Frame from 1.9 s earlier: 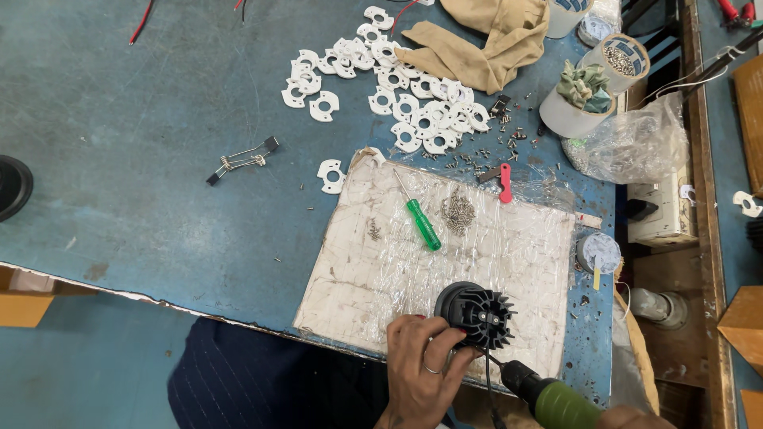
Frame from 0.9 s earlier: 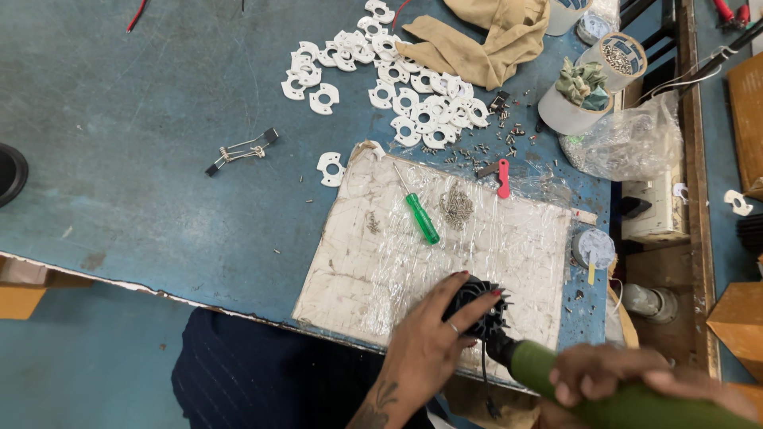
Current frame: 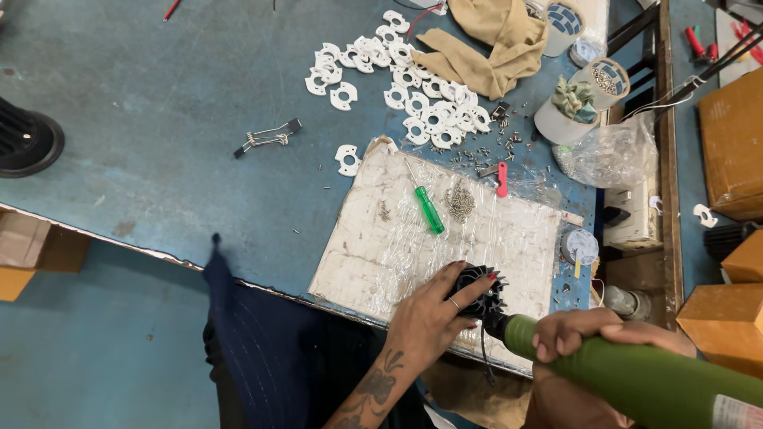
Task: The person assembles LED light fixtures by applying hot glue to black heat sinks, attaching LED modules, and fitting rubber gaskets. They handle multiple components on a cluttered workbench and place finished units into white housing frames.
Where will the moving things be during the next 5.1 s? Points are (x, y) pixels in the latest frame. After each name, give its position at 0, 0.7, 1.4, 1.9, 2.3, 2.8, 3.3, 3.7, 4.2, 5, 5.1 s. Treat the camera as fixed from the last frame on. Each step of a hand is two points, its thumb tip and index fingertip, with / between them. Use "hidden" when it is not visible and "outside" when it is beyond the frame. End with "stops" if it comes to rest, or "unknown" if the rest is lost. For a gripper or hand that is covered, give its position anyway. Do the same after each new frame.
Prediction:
green electric screwdriver: (644, 381) (657, 350) (694, 362) (707, 366) outside outside outside (744, 398) (713, 381) (672, 354) (672, 330)
left hand: (474, 326)/(489, 276) (468, 320)/(492, 276) (468, 326)/(488, 281) (468, 329)/(486, 282) (469, 330)/(490, 269) (481, 340)/(483, 257) (475, 340)/(496, 283) (479, 328)/(487, 279) (477, 324)/(486, 279) stops
right hand: (628, 367)/(568, 330) (685, 416)/(618, 303) (665, 387)/(595, 306) (662, 378)/(593, 301) outside/(713, 326) outside outside/(674, 329) outside/(631, 315) (685, 416)/(615, 310) (642, 386)/(580, 291) (637, 366)/(573, 280)

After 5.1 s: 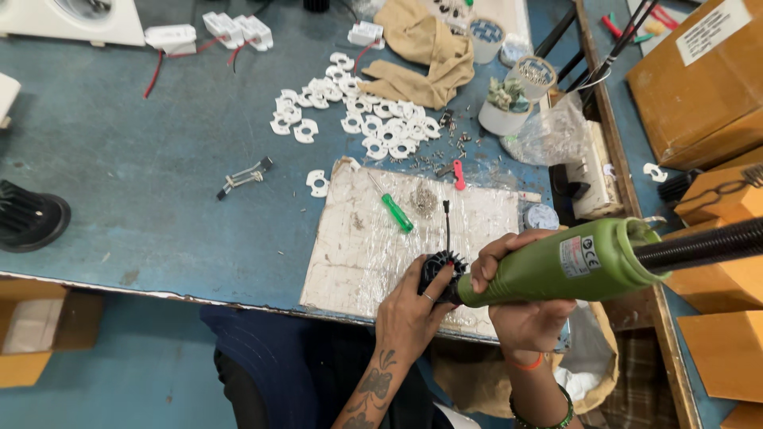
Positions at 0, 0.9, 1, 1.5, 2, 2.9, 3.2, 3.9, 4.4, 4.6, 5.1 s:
green electric screwdriver: (554, 267) outside outside (732, 322) stops
black LED spotlight assembly: (441, 276) (419, 262) (394, 241) (397, 254) (358, 265) (331, 256) (332, 253) (315, 41) (319, 11) (325, 18) (317, 11)
black finned heat sink with wire: (17, 210) (17, 210) (17, 210) (17, 210) (17, 210) (17, 210) (17, 210) (17, 210) (17, 210) outside (257, 222)
black round trim ring: (37, 223) (37, 223) (37, 223) (37, 223) (37, 223) (37, 223) (37, 223) (37, 223) (37, 223) (26, 220) (277, 232)
left hand: (453, 307)/(450, 263) (437, 283)/(394, 229) (397, 266)/(356, 210) (353, 250)/(371, 225) (343, 252)/(349, 240) (287, 245)/(347, 243) (284, 248)/(350, 246) (283, 254)/(259, 227) (60, 211)/outside (50, 201)/outside (257, 272)/(211, 162)
right hand: (568, 310)/(517, 247) outside/(733, 258) outside/(730, 254) (378, 306)/(424, 206) (382, 272)/(373, 211) (368, 281)/(354, 229) (362, 260)/(353, 218) (320, 78)/(311, 8) (318, 37)/outside (326, 39)/outside (319, 167)/(316, 90)

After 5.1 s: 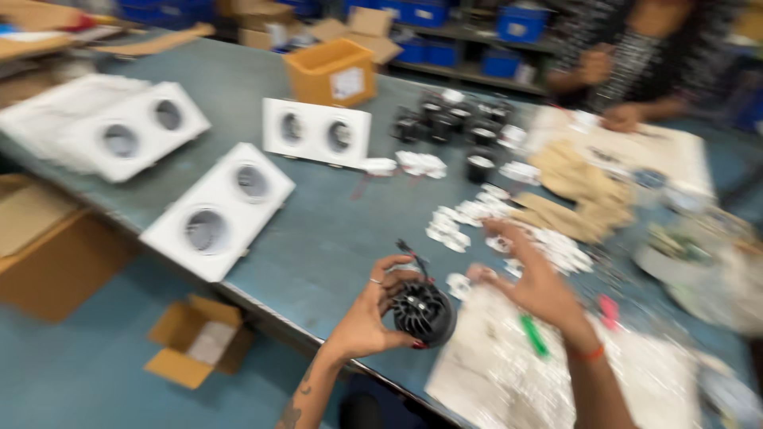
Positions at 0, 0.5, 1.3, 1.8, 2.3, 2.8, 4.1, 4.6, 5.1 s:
green electric screwdriver: outside outside outside outside outside (742, 422) (689, 386) (673, 383) outside
black finned heat sink with wire: (416, 309) (554, 405) (559, 398) (556, 389) (550, 389) (552, 398) (551, 398) (551, 397) (549, 382)
black round trim ring: (429, 321) (559, 423) (559, 418) (558, 409) (550, 410) (551, 417) (554, 423) (552, 421) (551, 407)
left hand: (414, 347)/(406, 260) (551, 428)/(573, 373) (582, 418)/(588, 375) (577, 375)/(575, 369) (568, 372)/(570, 373) (571, 373)/(575, 375) (568, 374)/(566, 387) (565, 373)/(565, 381) (547, 345)/(562, 356)
right hand: (478, 279)/(486, 224) outside/(587, 397) outside outside outside/(691, 390) outside/(662, 378) outside/(621, 362) outside/(614, 358) outside

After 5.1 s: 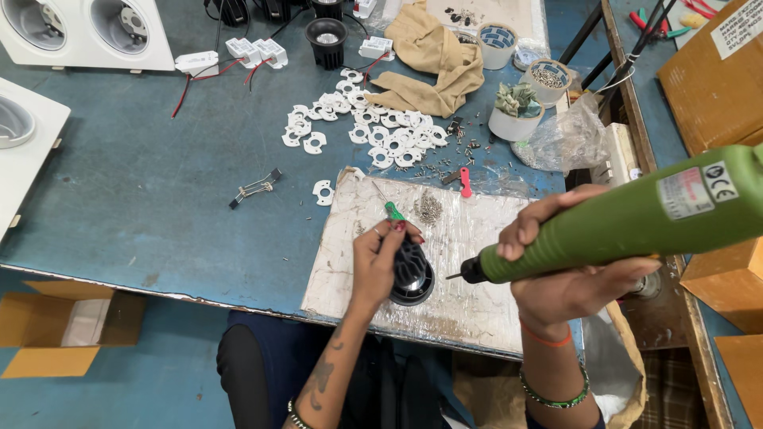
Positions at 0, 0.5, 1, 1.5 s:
green electric screwdriver: (620, 223) (648, 206) hidden hidden
black finned heat sink with wire: (408, 260) (321, 235) (273, 236) (230, 227)
black round trim ring: (411, 284) (411, 284) (410, 285) (353, 275)
left hand: (400, 227)/(416, 234) (297, 208)/(316, 207) (240, 215)/(265, 207) (196, 221)/(223, 207)
right hand: (656, 271)/(560, 217) (621, 248)/(696, 216) (403, 304)/(432, 248) (337, 302)/(351, 242)

